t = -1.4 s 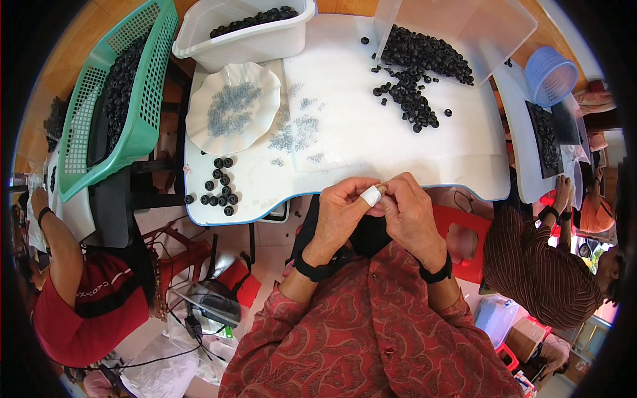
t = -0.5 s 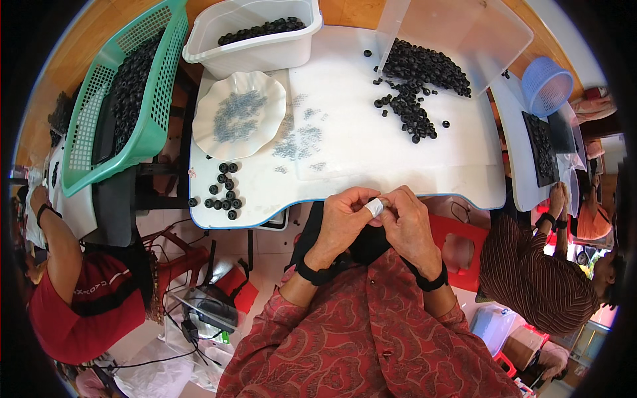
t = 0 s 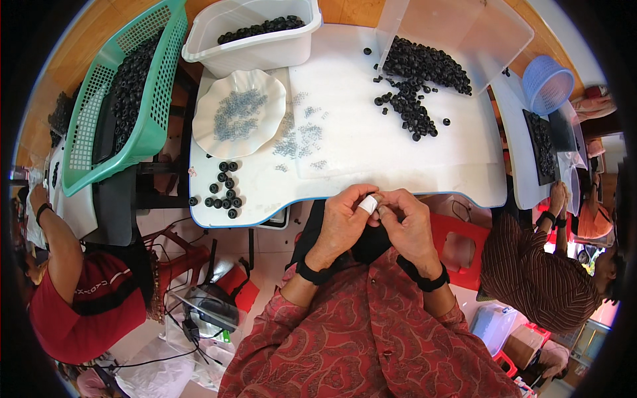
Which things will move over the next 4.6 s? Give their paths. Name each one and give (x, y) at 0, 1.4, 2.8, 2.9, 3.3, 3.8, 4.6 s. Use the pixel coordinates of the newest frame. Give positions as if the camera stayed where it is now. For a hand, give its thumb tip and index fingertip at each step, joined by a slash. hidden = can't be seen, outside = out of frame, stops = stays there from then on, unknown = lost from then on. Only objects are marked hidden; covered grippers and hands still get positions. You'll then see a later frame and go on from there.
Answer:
left hand: (373, 198)/(377, 189) (360, 188)/(380, 181) (299, 60)/(309, 56) (311, 99)/(315, 94) (318, 118)/(316, 113) (319, 116)/(318, 114) (393, 185)/(397, 187)
right hand: (382, 207)/(380, 199) (390, 193)/(383, 176) outside outside outside (349, 288)/(344, 275) (408, 191)/(409, 182)

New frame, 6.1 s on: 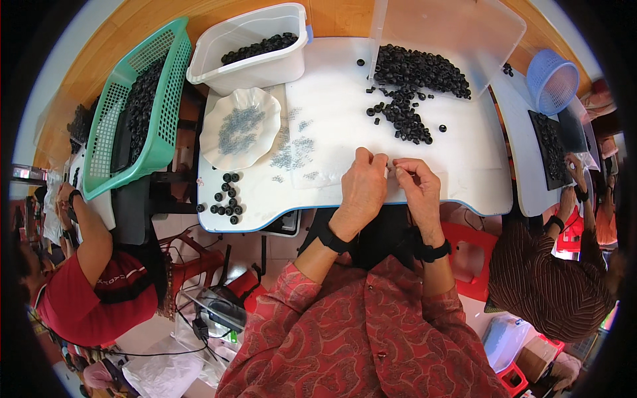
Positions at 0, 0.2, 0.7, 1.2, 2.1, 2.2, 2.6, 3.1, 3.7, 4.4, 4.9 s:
black plastic round cap: hidden (380, 172) (378, 188) (378, 192) (372, 206) (372, 203) (368, 189) stops
tiny metal spring: (392, 167) (399, 178) (396, 192) (385, 194) hidden hidden hidden hidden hidden hidden hidden
small black plastic insert: hidden hidden hidden hidden hidden hidden hidden hidden hidden (395, 172) (381, 181)
left hand: (379, 173)/(384, 159) (380, 178)/(381, 164) (372, 189)/(378, 177) (369, 192)/(377, 181) (368, 208)/(378, 202) (368, 207)/(378, 200) (361, 189)/(371, 180) (360, 187)/(369, 178) stops
right hand: (399, 171)/(398, 166) (406, 178)/(405, 173) (400, 196)/(402, 189) (392, 198)/(392, 191) (378, 210)/(382, 207) (378, 208)/(382, 204) (396, 180)/(397, 174) (417, 152)/(420, 146) (417, 147)/(418, 142) (397, 176)/(396, 168) (385, 186)/(384, 179)

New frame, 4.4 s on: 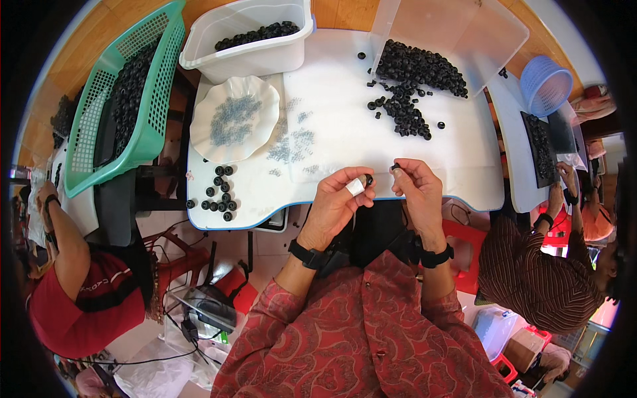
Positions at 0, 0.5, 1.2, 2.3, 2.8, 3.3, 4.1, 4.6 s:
small black plastic insert: (395, 167) (383, 176) (381, 181) (379, 179) (378, 179) (379, 179) (378, 183) (378, 185)
right hand: (398, 171)/(396, 163) (387, 181)/(386, 174) (385, 183)/(381, 175) (382, 184)/(381, 175) (380, 184)/(379, 176) (380, 184)/(382, 176) (379, 186)/(384, 177) (382, 189)/(385, 181)

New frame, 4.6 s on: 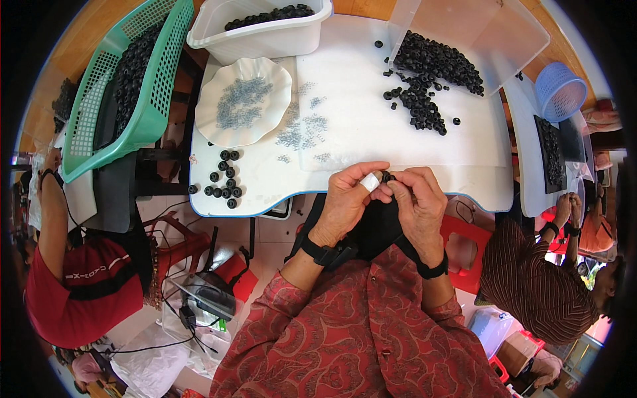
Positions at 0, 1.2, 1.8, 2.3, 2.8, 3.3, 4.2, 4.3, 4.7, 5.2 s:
left hand: (377, 176)/(386, 165) (392, 185)/(395, 176) (391, 188)/(396, 182) (380, 183)/(391, 176) (376, 185)/(389, 173) (379, 189)/(389, 175) (381, 190)/(390, 182) (379, 190)/(391, 179) (367, 175)/(385, 166) (388, 196)/(391, 169)
right hand: (395, 182)/(399, 175) (398, 193)/(402, 188) (396, 196)/(400, 190) (395, 191)/(397, 183) (372, 202)/(391, 172) (369, 196)/(387, 168) (371, 192)/(383, 171) (372, 195)/(387, 167) (382, 201)/(397, 164) (401, 191)/(402, 176)

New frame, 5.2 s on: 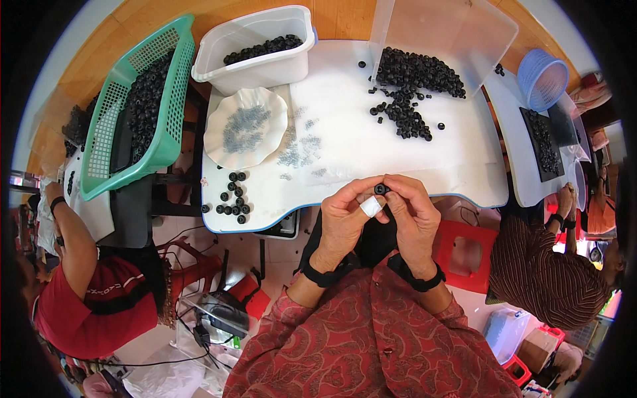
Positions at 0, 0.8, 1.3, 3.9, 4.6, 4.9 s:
left hand: (380, 201)/(380, 177) (294, 54)/(296, 48) (333, 54)/(339, 42) outside outside/(243, 395) outside/(258, 390)
right hand: (391, 195)/(389, 181) (554, 315)/(547, 280) (553, 349)/(554, 335) unknown

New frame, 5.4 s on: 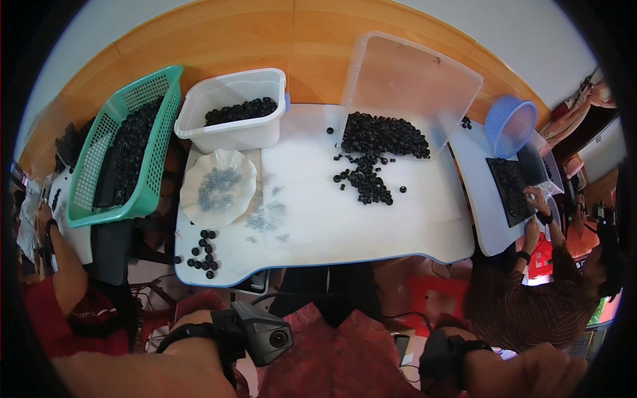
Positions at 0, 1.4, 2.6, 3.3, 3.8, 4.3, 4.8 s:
black plastic round cap: hidden hidden hidden hidden (369, 194) (351, 241) (327, 262)
bunch of black plastic parts: (368, 184) (368, 184) (364, 189) (366, 193) (355, 189) stops
left hand: outside/(201, 392) (283, 265)/(281, 247) (320, 262)/(322, 250) (317, 259)/(321, 249) (316, 259)/(320, 248) (320, 259)/(328, 250) (321, 262)/(325, 248)

